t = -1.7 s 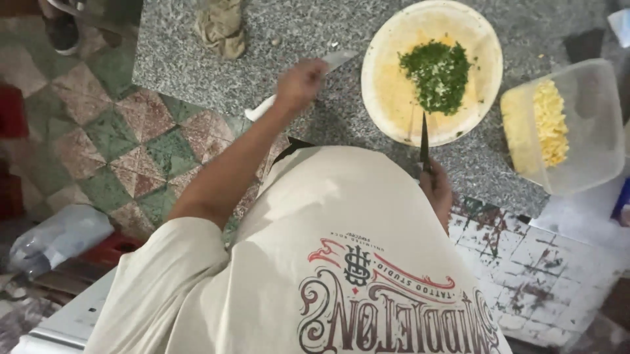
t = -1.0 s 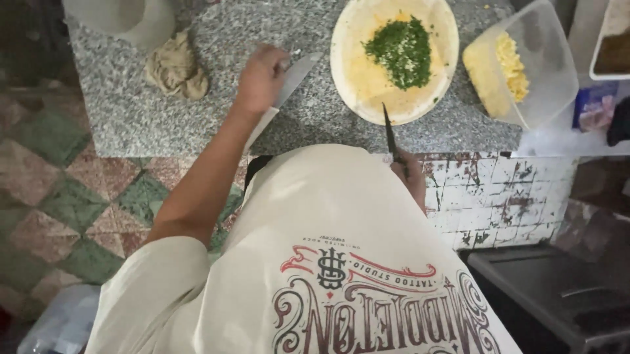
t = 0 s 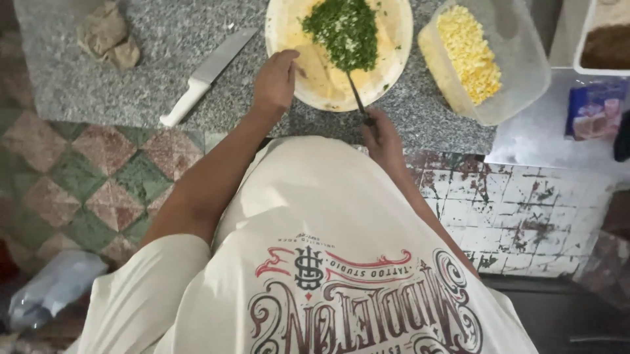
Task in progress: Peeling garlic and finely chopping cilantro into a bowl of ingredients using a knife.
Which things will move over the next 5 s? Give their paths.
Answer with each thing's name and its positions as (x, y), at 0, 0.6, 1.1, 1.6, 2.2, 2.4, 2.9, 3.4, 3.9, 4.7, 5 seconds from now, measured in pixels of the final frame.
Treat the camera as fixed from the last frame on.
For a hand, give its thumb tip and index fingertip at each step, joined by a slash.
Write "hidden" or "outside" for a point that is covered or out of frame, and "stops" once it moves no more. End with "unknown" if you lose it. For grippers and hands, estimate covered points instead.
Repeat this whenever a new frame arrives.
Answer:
small dark-bladed knife: (358, 100) (338, 90) (326, 86) (322, 86) (323, 91) (321, 87) (329, 88) (321, 86) (320, 85) (318, 83) (314, 84)
left hand: (293, 63)/(297, 52) (307, 69)/(309, 68) (309, 72)/(311, 72) (308, 74)/(308, 78) (309, 72)/(309, 73) (309, 69)/(312, 55) (302, 62)/(305, 58) (299, 65)/(301, 67) (301, 64)/(301, 70) (301, 66)/(297, 74) (299, 69)/(296, 75)
right hand: (365, 128)/(366, 111) (346, 119)/(345, 97) (335, 112)/(332, 90) (333, 112)/(328, 91) (333, 119)/(329, 98) (333, 117)/(328, 96) (342, 119)/(338, 95) (334, 117)/(329, 92) (334, 117)/(329, 92) (330, 109)/(325, 86) (328, 110)/(322, 89)

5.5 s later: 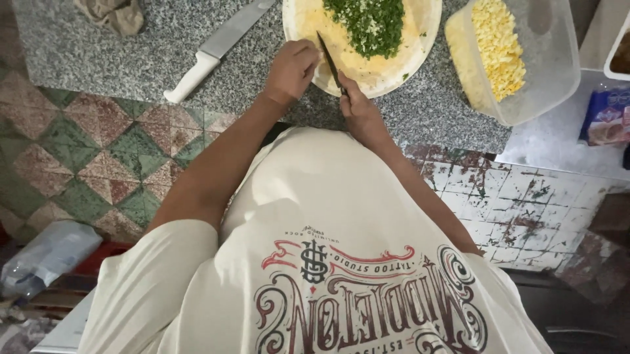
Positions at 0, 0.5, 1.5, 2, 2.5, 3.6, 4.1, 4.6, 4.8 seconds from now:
small dark-bladed knife: (333, 67) (344, 67) (371, 108) (346, 109) (344, 104) (323, 77) (300, 56) (300, 51) (300, 50)
left hand: (315, 59)/(311, 67) (319, 51)/(339, 41) unknown
right hand: (344, 98)/(338, 74) (362, 100)/(353, 80) (370, 145)/(378, 127) (339, 146)/(354, 128) (336, 139)/(350, 124) (324, 124)/(334, 88) (310, 111)/(312, 71) (310, 106)/(313, 63) (310, 105)/(313, 62)

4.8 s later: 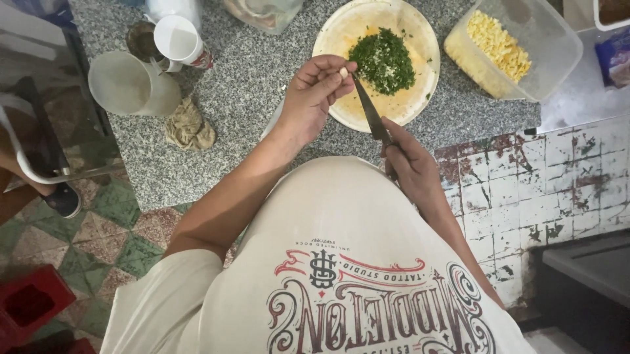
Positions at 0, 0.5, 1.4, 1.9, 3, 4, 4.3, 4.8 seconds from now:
small dark-bladed knife: (371, 115) (362, 115) (361, 70) (360, 75) (360, 69) (298, 67) (306, 63) (312, 69)
garlic clove: (344, 73) (336, 70) (349, 91) (349, 98) (331, 89) (296, 85) (304, 83) (312, 88)
left hand: (342, 78)/(343, 60) (331, 73)/(335, 59) (347, 95)/(346, 79) (347, 101)/(346, 87) (331, 94)/(329, 78) (298, 85)/(296, 72) (302, 84)/(301, 73) (314, 88)/(311, 80)
right hand: (392, 150)/(383, 120) (386, 149)/(373, 121) (356, 101)/(356, 103) (354, 100)/(351, 110) (354, 94)/(350, 111) (300, 91)/(311, 94) (306, 86)/(315, 92) (309, 88)/(316, 99)

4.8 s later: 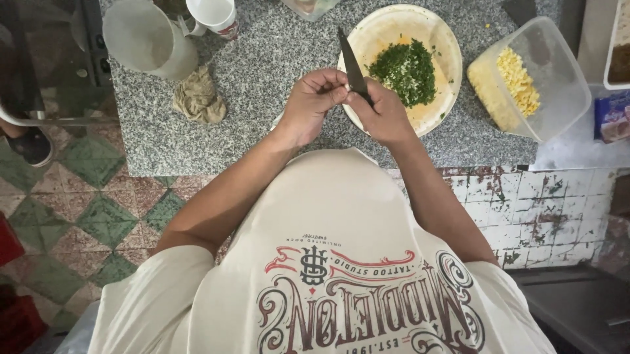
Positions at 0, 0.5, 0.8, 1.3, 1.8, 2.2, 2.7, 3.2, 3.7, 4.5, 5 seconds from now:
small dark-bladed knife: (352, 69) (353, 78) (352, 77) (352, 67) (357, 73) (351, 80) (354, 81) (355, 84) (361, 82) (360, 83) (343, 82)
garlic clove: (348, 88) (348, 94) (341, 92) (337, 90) (342, 98) (345, 99) (347, 99) (348, 100) (350, 101) (342, 97) (337, 100)
left hand: (350, 89)/(349, 79) (353, 98)/(353, 89) (346, 94)/(343, 86) (330, 88)/(338, 80) (337, 103)/(343, 75) (339, 105)/(337, 64) (342, 105)/(342, 71) (347, 106)/(347, 79) (347, 108)/(354, 83) (341, 101)/(347, 92) (335, 103)/(337, 86)
right hand: (346, 87)/(349, 99) (353, 97)/(356, 114) (353, 99)/(357, 116) (345, 101)/(341, 94) (345, 106)/(349, 109) (346, 108)/(355, 111) (348, 107)/(355, 113) (351, 106)/(358, 118) (357, 107)/(357, 120) (354, 108)/(353, 122) (343, 105)/(346, 108)

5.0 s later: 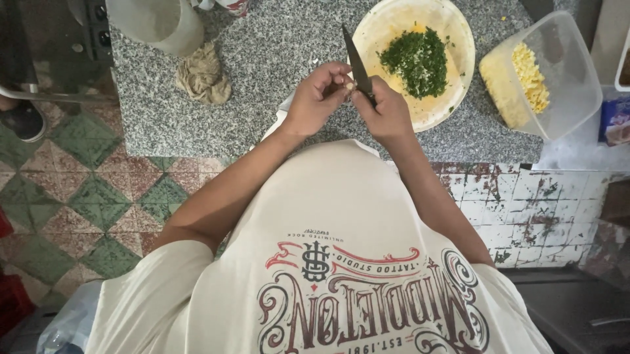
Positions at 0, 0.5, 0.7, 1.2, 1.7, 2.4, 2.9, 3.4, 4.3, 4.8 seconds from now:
small dark-bladed knife: (357, 67) (356, 76) (357, 77) (355, 83) (362, 79) (379, 39) outside outside (326, 51) (328, 53)
garlic clove: (349, 86) (352, 92) (352, 94) (354, 98) (357, 96) (340, 80) (284, 101) (281, 70) (324, 70) (325, 73)
left hand: (347, 89)/(350, 70) (350, 97)/(352, 90) (351, 98)/(353, 92) (351, 100)/(353, 97) (356, 98)/(357, 93) (338, 82)/(339, 77) (285, 103)/(281, 98) (282, 76)/(281, 62) (320, 72)/(327, 65) (323, 75)/(329, 69)
right hand: (355, 91)/(358, 94) (357, 98)/(363, 109) (355, 98)/(362, 108) (356, 103)/(368, 116) (359, 99)/(367, 121) (373, 62)/(373, 87) outside (325, 20)/outside (326, 81)/(343, 80) (327, 81)/(342, 84)

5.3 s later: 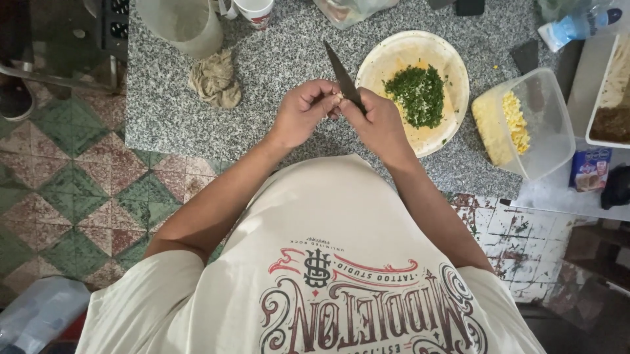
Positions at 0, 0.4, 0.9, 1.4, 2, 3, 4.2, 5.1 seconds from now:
small dark-bladed knife: (345, 80) (345, 76) (344, 78) (357, 74) (362, 60) (398, 102) (329, 79) (411, 162)
crumpled beige rag: (216, 80) (216, 80) (216, 80) (216, 80) (216, 80) (216, 80) (313, 88) (246, 80)
left hand: (337, 98)/(341, 96) (334, 95)/(341, 89) (334, 94)/(337, 87) (331, 94)/(337, 86) (329, 92)/(332, 87) (273, 91)/(274, 85) (332, 98)/(324, 80) (263, 74)/(274, 52)
right hand: (341, 98)/(348, 114) (339, 103)/(351, 108) (337, 99)/(344, 112) (350, 99)/(353, 115) (346, 93)/(343, 93) (389, 123)/(395, 126) (313, 100)/(324, 99) (403, 180)/(404, 180)

